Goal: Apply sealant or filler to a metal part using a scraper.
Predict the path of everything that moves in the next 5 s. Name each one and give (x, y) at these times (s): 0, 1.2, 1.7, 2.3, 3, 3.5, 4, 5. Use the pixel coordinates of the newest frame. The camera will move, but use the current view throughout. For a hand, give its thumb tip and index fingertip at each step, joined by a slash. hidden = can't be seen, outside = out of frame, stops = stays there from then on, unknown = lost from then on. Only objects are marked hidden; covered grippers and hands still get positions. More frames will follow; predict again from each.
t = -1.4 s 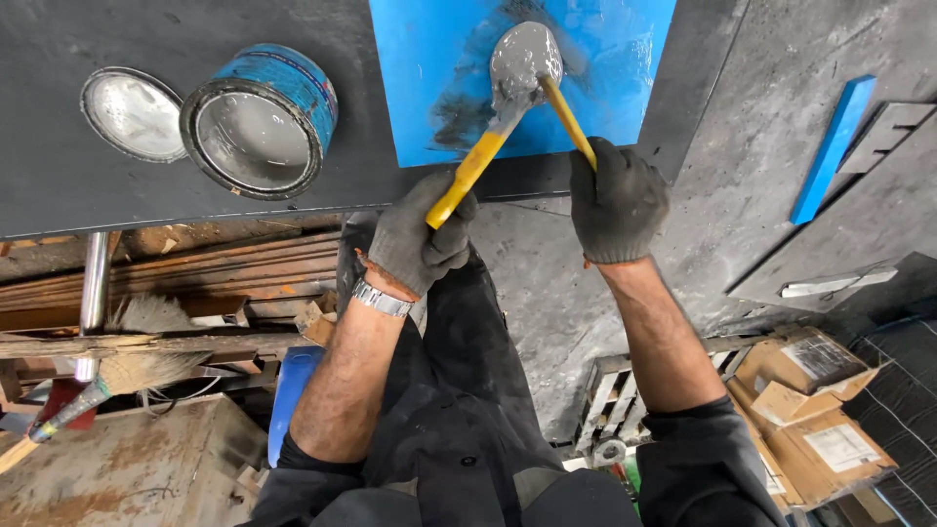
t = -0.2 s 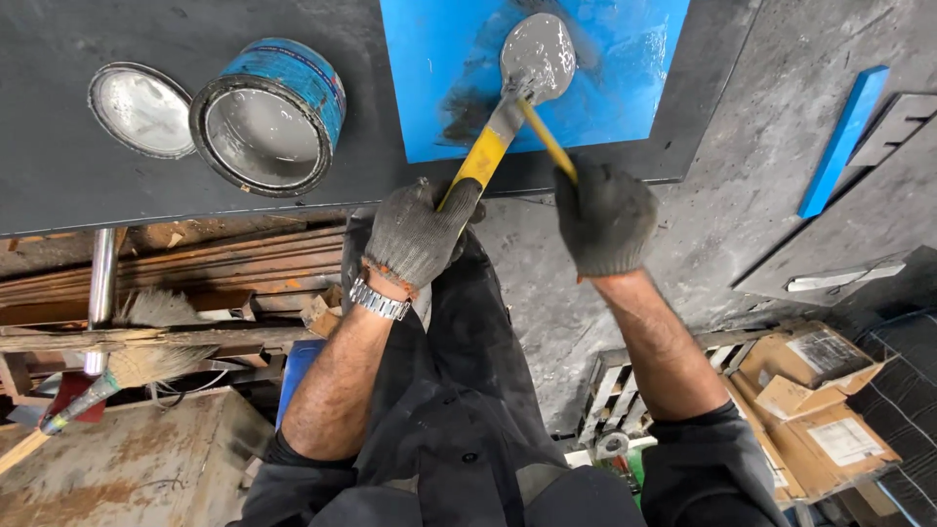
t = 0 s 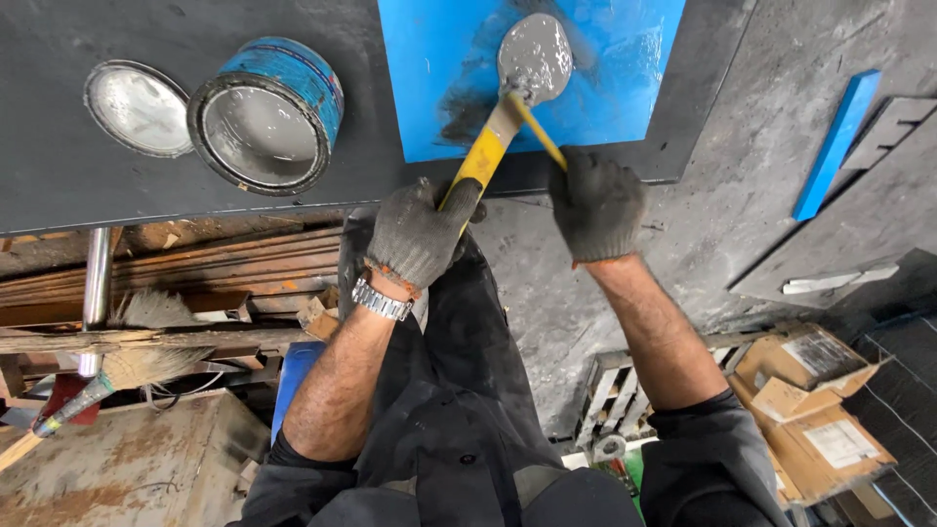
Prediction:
yellow strip scraper: (485, 152) (480, 166) (463, 160) (463, 155) (462, 140) (468, 155) (436, 125) (448, 210)
yellow strip scraper: (539, 133) (543, 144) (555, 135) (549, 122) (570, 127) (572, 121) (585, 124) (651, 117)
left hand: (473, 190)/(471, 217) (457, 218)/(431, 219) (413, 207)/(408, 164) (408, 192)/(405, 149) (450, 204)/(435, 207) (457, 205)/(427, 215) (427, 178)/(406, 178) (436, 252)/(438, 252)
right hand: (548, 168)/(560, 156) (569, 170)/(589, 165) (578, 155)/(602, 156) (574, 154)/(607, 154) (576, 160)/(591, 158) (577, 154)/(589, 150) (584, 159)/(597, 161) (640, 140)/(674, 106)

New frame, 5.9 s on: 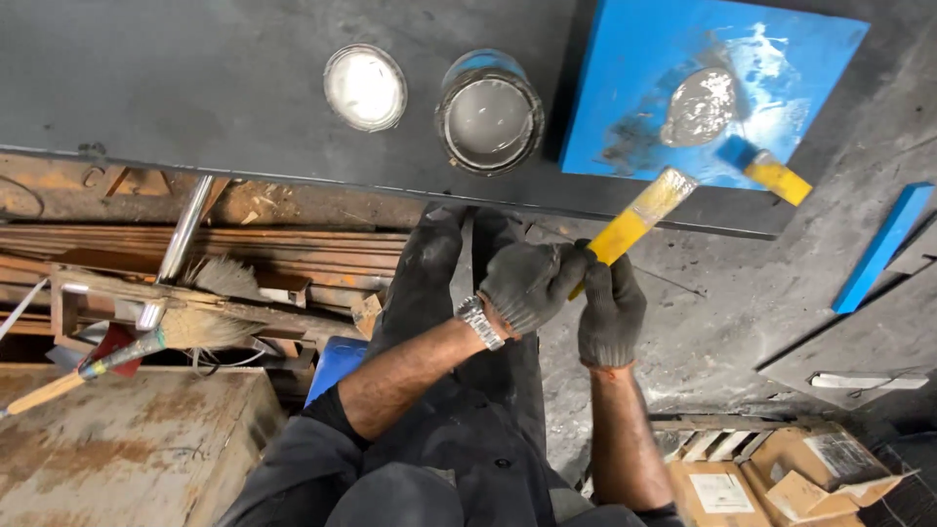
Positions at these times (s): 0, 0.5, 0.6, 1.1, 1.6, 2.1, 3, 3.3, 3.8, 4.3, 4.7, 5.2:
yellow strip scraper: (630, 227) (667, 231) (690, 233) (724, 240) (699, 238) (701, 240) (706, 237) (557, 163) (514, 65) (514, 65) (514, 65) (506, 65)
blue can of grey filler: (489, 114) (489, 114) (489, 114) (489, 114) (489, 114) (489, 114) (489, 114) (489, 114) (489, 114) (489, 114) (489, 114) (503, 92)
round lid with yellow A label: (365, 88) (393, 102) (402, 102) (443, 145) (539, 147) (541, 154) (504, 136) (504, 136) (504, 136) (504, 136) (504, 136) (495, 119)
left hand: (580, 269)/(572, 272) (419, 140)/(348, 59) (427, 140)/(379, 46) (481, 181)/(428, 100) (544, 191)/(535, 154) (561, 197)/(545, 144) (505, 171)/(482, 118) (433, 178)/(432, 161) (477, 144)/(442, 105) (696, 126)/(673, 72) outside (553, 129)/(433, 80)
right hand: (597, 268)/(595, 245) (662, 243)/(643, 246) (671, 248)/(649, 250) (671, 259)/(650, 255) (646, 261)/(631, 255) (639, 255)/(621, 251) (620, 243)/(613, 233) (526, 204)/(534, 196) (582, 153)/(589, 155) outside outside (832, 3)/outside

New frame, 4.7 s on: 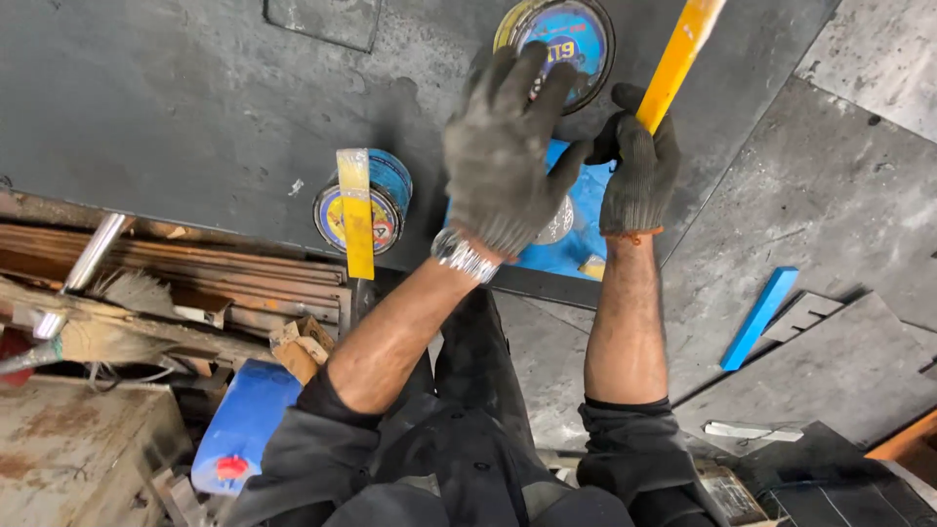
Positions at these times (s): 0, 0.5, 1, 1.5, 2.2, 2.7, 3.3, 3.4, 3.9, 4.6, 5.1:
yellow strip scraper: (356, 214) (356, 186) (240, 259) (219, 396) (249, 315) stops
yellow strip scraper: (678, 62) (667, 114) (551, 136) (341, 278) (322, 263) (333, 259) (343, 256) (345, 256) (345, 262) (326, 251) (539, 224)
blue can of grey filler: (366, 201) (375, 184) (278, 247) (234, 391) (246, 323) (231, 326) (231, 326) (231, 326) (231, 326) (231, 326) hidden
round lid with yellow A label: (357, 220) (367, 202) (273, 274) (230, 398) (244, 324) (231, 326) (231, 326) (231, 326) (231, 326) (231, 326) hidden
left hand: (574, 149)/(554, 72) (422, 213)/(313, 170) (398, 258)/(278, 210) (300, 352)/(256, 377) (315, 292)/(279, 304) (326, 296)/(317, 304) (434, 266)/(436, 262) (437, 270)/(440, 267) (313, 298)/(305, 296) (328, 291)/(330, 291) (356, 210)/(334, 194)
right hand: (631, 119)/(622, 92) (611, 162)/(602, 140) (519, 206)/(512, 177) (355, 316)/(359, 307) (330, 293)/(339, 289) (341, 287)/(350, 284) (351, 282)/(359, 280) (353, 282)/(361, 279) (353, 287)/(359, 286) (332, 280)/(338, 287) (496, 238)/(487, 232)

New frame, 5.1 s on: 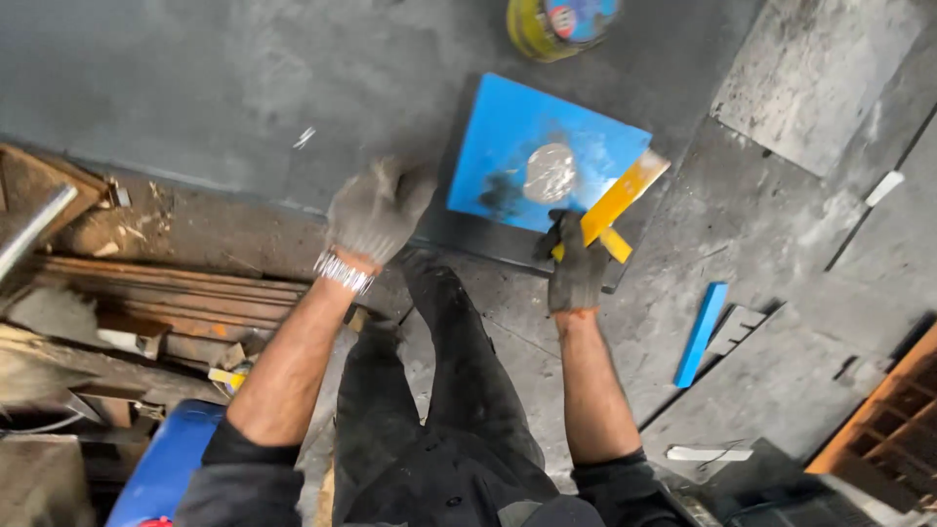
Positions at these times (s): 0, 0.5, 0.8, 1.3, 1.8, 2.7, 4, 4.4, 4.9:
yellow strip scraper: (615, 201) (693, 95) (672, 83) (672, 76) (647, 84) (697, 104) (667, 118) (665, 59) (644, 71)
yellow can of white paste: (558, 25) (578, 45) (579, 61) (577, 68) (580, 53) (608, 8) (593, 64) (606, 39) (602, 62)
round lid with blue B label: (580, 16) (627, 33) (623, 46) (595, 62) (634, 43) (377, 93) hidden (354, 127) (354, 127)
left hand: (430, 180)/(405, 163) (609, 63)/outside (610, 71)/(627, 16) (572, 84)/(571, 52) (612, 72)/outside (344, 128)/(344, 90) (559, 87)/(588, 17) (582, 106)/outside (598, 116)/(581, 26)
right hand: (571, 216)/(552, 216) (653, 109)/(625, 111) (638, 86)/(614, 83) (662, 67)/(641, 77) (627, 75)/(608, 74) (659, 128)/(638, 142) (677, 142)/(692, 126) (671, 76)/(684, 57) (653, 88)/(666, 83)

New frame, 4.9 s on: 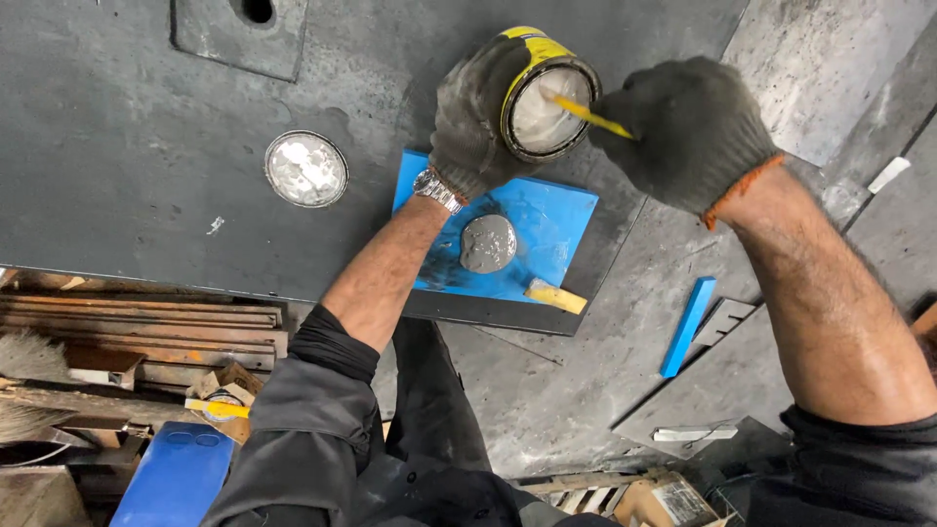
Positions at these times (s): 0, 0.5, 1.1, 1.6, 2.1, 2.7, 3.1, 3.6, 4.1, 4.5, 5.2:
yellow strip scraper: (586, 114) (582, 147) (605, 171) (587, 180) (574, 166) (609, 147) (611, 145) (603, 148) (583, 147) (597, 151) (599, 150)
yellow can of white paste: (543, 97) (555, 111) (573, 123) (572, 119) (570, 95) (568, 80) stops
left hand: (554, 147)/(513, 58) (560, 156)/(541, 87) (574, 169)/(562, 106) (573, 161)/(558, 93) (577, 141)/(544, 63) (534, 159)/(480, 108) (596, 177)/(596, 151) (621, 182)/(592, 165) (611, 176)/(587, 154) (582, 196)/(576, 158) (606, 180)/(586, 162)
right hand: (597, 134)/(613, 123) (594, 171)/(607, 155) (603, 204)/(627, 202) (610, 191)/(603, 193) (602, 200)/(594, 219) (647, 194)/(607, 191) (642, 190)/(608, 201) (610, 204)/(575, 204) (564, 212)/(588, 184) (607, 214)/(574, 200) (596, 219)/(593, 196)

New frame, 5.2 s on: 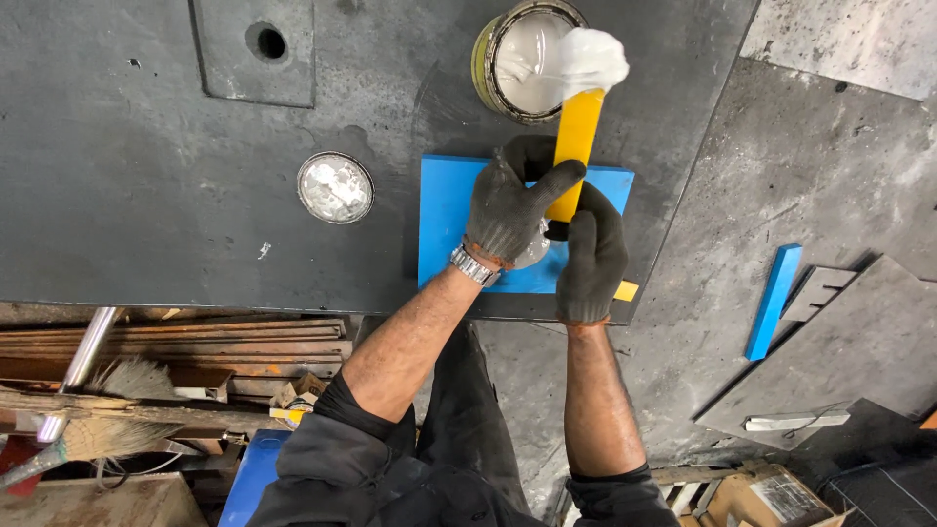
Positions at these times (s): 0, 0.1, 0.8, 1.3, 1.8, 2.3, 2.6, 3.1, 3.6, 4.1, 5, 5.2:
yellow strip scraper: (625, 291) (625, 291) (625, 291) (624, 272) (619, 279) (595, 298) (575, 292) (582, 290) (592, 285) (584, 288) (568, 281) (568, 288)
yellow strip scraper: (577, 139) (567, 135) (549, 225) (514, 255) (515, 254) (526, 257) (528, 256) (527, 255) stops
left hand: (581, 173)/(565, 153) (577, 169)/(556, 150) (561, 280)/(525, 238) (505, 283)/(491, 271) (500, 281)/(493, 269) (510, 282)/(506, 268) stops
right hand: (579, 215)/(579, 188) (553, 217)/(583, 180) (511, 307)/(516, 282) (628, 286)/(656, 263) (603, 309)/(604, 307) (566, 322)/(564, 314) (547, 307)/(558, 304) (552, 305)/(567, 301) (572, 311)/(577, 295) (552, 303)/(567, 303) (540, 295)/(555, 294) (540, 301)/(554, 300)

